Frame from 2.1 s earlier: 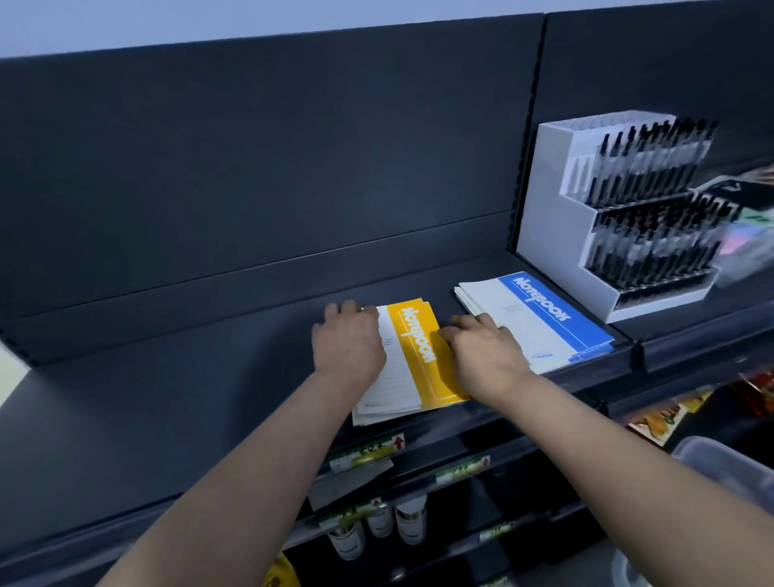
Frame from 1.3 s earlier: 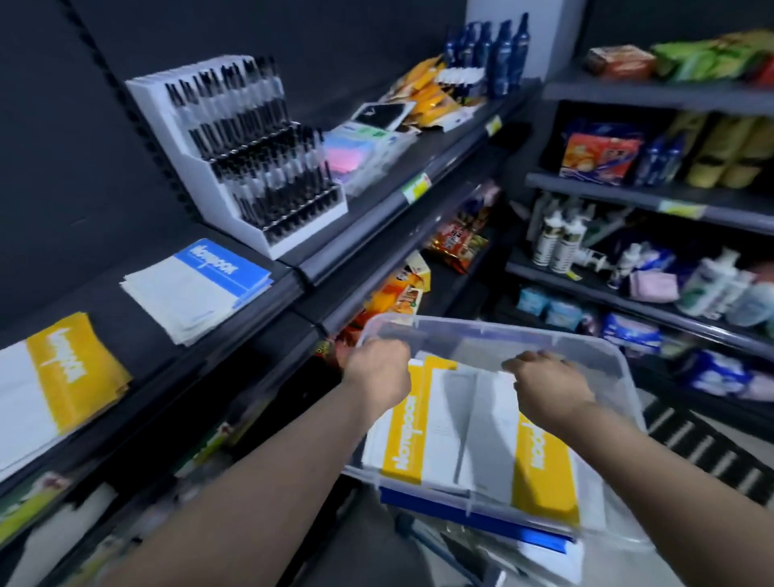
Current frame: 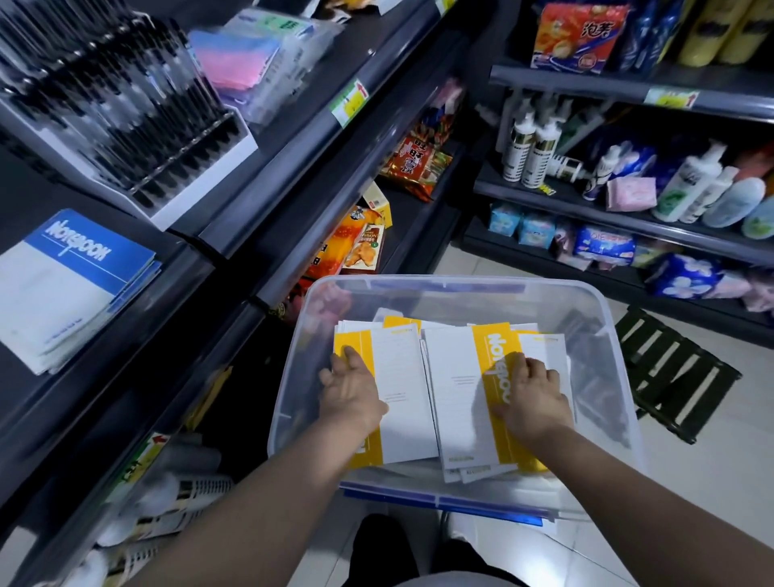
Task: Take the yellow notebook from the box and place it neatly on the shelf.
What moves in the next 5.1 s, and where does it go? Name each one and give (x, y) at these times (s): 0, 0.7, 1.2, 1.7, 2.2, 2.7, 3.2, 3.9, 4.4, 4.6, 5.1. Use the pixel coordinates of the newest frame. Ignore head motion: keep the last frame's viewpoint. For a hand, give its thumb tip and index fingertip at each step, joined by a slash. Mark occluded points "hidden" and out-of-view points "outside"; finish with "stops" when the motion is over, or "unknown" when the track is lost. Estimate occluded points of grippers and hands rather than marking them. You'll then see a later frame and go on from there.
stack of yellow notebooks: (385, 395) (387, 398) (378, 396) (421, 380) (478, 409) (475, 393) (382, 325) outside outside outside outside
left hand: (383, 403)/(340, 343) (373, 397)/(333, 344) (336, 390)/(330, 371) (375, 370)/(371, 362) (446, 397)/(436, 390) (430, 390)/(437, 379) (338, 349)/(341, 332) outside outside outside outside
right hand: (493, 398)/(521, 349) (533, 383)/(533, 363) (514, 393)/(522, 372) (510, 388)/(518, 378) (517, 405)/(518, 384) (516, 394)/(528, 355) (440, 326)/(430, 304) outside outside outside outside

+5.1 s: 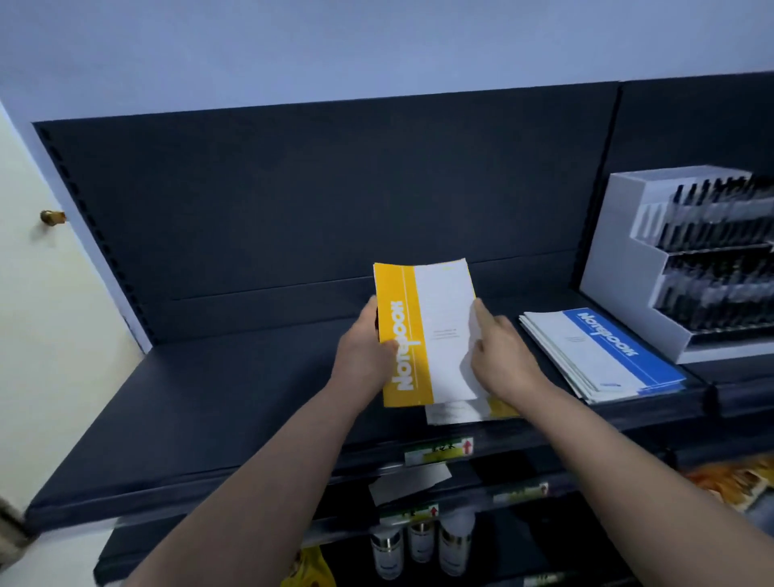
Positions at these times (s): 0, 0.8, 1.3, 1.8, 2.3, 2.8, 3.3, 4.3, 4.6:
stack of yellow notebooks: (429, 333) (472, 368) (449, 360) stops
left hand: (387, 340)/(396, 301) (465, 349)/(469, 333) (711, 467)/(716, 445) outside outside outside outside outside outside
right hand: (485, 342)/(475, 296) (531, 364)/(518, 350) outside outside outside outside outside outside outside

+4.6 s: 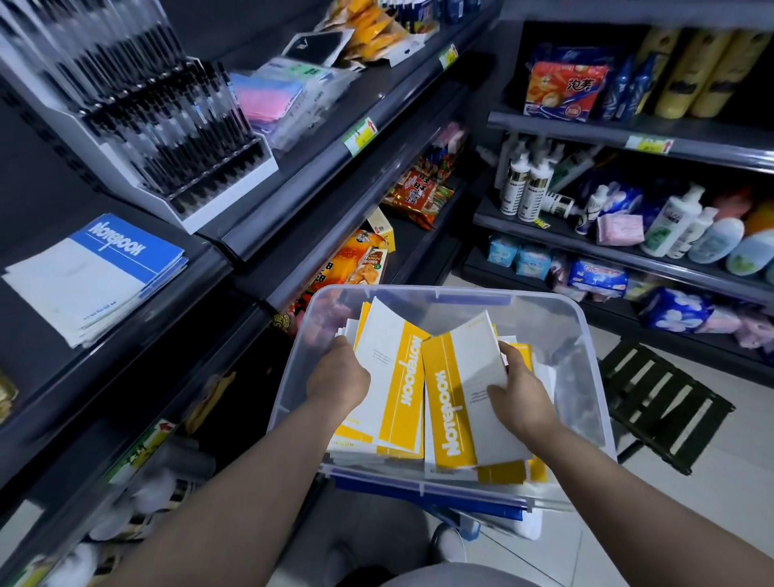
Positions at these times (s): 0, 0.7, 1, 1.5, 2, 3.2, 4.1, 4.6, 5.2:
yellow and white notebook: (387, 378) (379, 344) (366, 314) (17, 351) outside hidden hidden hidden hidden
yellow and white notebook: (472, 392) (478, 385) (460, 358) (265, 322) (151, 303) outside stops
yellow and white notebook: hidden (376, 408) (376, 408) (376, 408) (376, 408) (376, 408) (376, 408) (383, 392) (371, 382)
yellow and white notebook: hidden hidden hidden hidden hidden (415, 439) (487, 397) (464, 385) (435, 378)
left hand: (347, 364)/(343, 343) (328, 347)/(329, 334) (308, 327)/(316, 321) outside outside (164, 281)/(185, 259) (378, 381)/(377, 360) (367, 391)/(333, 362) (322, 366)/(327, 349)
right hand: (501, 385)/(498, 340) (523, 376)/(513, 340) (504, 354)/(495, 317) (258, 306)/(215, 266) (86, 284)/(46, 247) (318, 314)/(294, 284) (510, 400)/(546, 354) (499, 376)/(502, 350) (472, 366)/(470, 344)

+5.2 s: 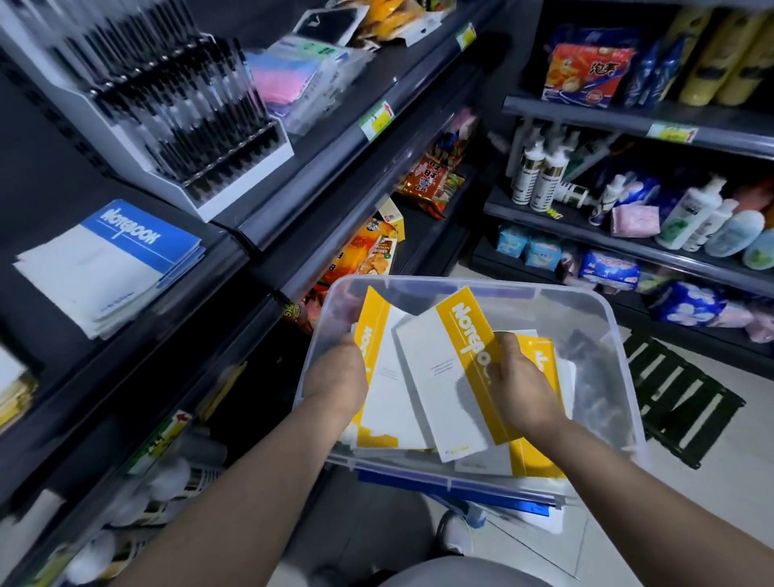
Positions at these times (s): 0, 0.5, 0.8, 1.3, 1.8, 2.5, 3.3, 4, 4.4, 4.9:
yellow and white notebook: (389, 375) (118, 307) outside outside hidden hidden hidden hidden hidden hidden
yellow and white notebook: (460, 374) (298, 319) (172, 300) (46, 296) (4, 357) outside stops
small stack of yellow notebooks: hidden hidden hidden hidden hidden (498, 405) (498, 405) (499, 389) (516, 372) (433, 367)
left hand: (341, 359)/(345, 341) (36, 345)/outside outside outside outside (127, 289)/(136, 260) (404, 383)/(403, 365) (419, 381)/(417, 362) (396, 376)/(396, 364) (348, 381)/(353, 371)
right hand: (495, 361)/(493, 339) (327, 311)/(325, 284) (187, 288)/(178, 261) (14, 280)/outside outside (335, 314)/(315, 280) (505, 423)/(548, 377) (539, 403)/(546, 374) (557, 391)/(558, 360) (467, 372)/(469, 344)

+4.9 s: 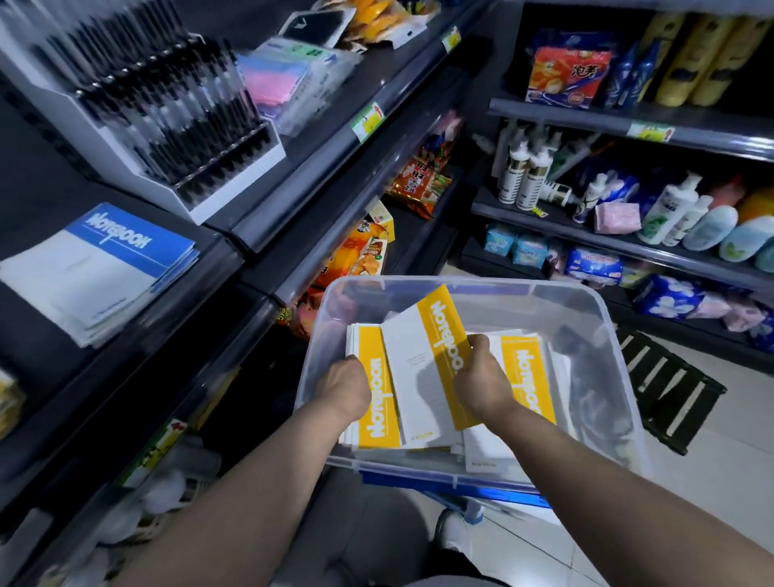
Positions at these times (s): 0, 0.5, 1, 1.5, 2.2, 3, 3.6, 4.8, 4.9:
small stack of yellow notebooks: (432, 366) (409, 391) (438, 374) (314, 310) outside outside stops
left hand: (348, 383)/(352, 373) (351, 388)/(353, 379) (366, 374)/(359, 364) (244, 332)/(233, 305) outside (352, 327)/(358, 305) (396, 386)/(400, 369) (389, 384)/(393, 371) (387, 383)/(388, 369)
right hand: (466, 369)/(467, 341) (437, 391)/(444, 366) (464, 368)/(466, 350) (337, 316)/(352, 257) outside (490, 366)/(477, 332) (531, 412)/(551, 370) (512, 393)/(522, 381) (518, 387)/(524, 363)

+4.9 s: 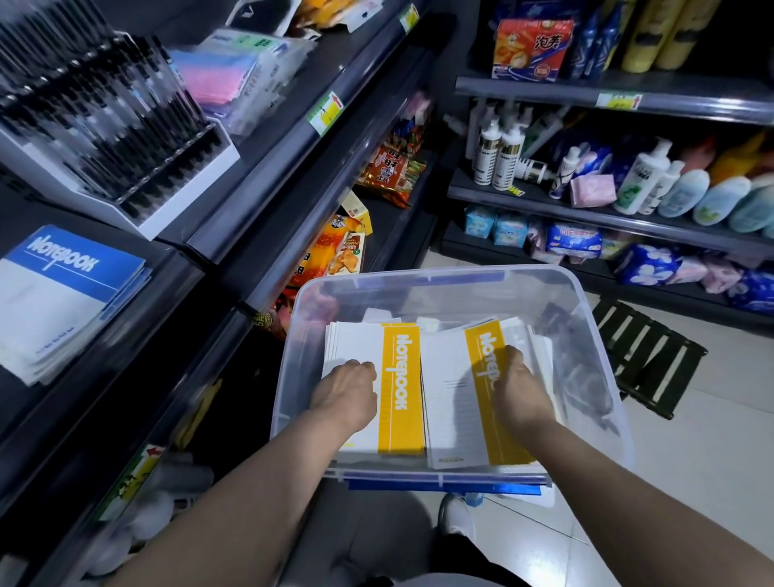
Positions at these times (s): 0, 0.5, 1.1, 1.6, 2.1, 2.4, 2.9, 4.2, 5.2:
thick stack of yellow notebooks: (380, 390) (380, 390) (413, 389) (378, 384) (400, 376) (381, 382) (386, 390) (336, 291) outside
left hand: (368, 384)/(369, 369) (344, 391)/(340, 372) (370, 376)/(376, 372) (370, 360)/(370, 325) (339, 368)/(334, 359) (332, 407)/(325, 386) (352, 391)/(333, 377) (291, 308)/(288, 281) outside
right hand: (501, 375)/(505, 350) (530, 363)/(526, 336) (474, 367)/(470, 354) (520, 379)/(546, 353) (459, 353)/(468, 337) (410, 392)/(427, 344) (408, 400)/(417, 373) (371, 292)/(373, 249) outside

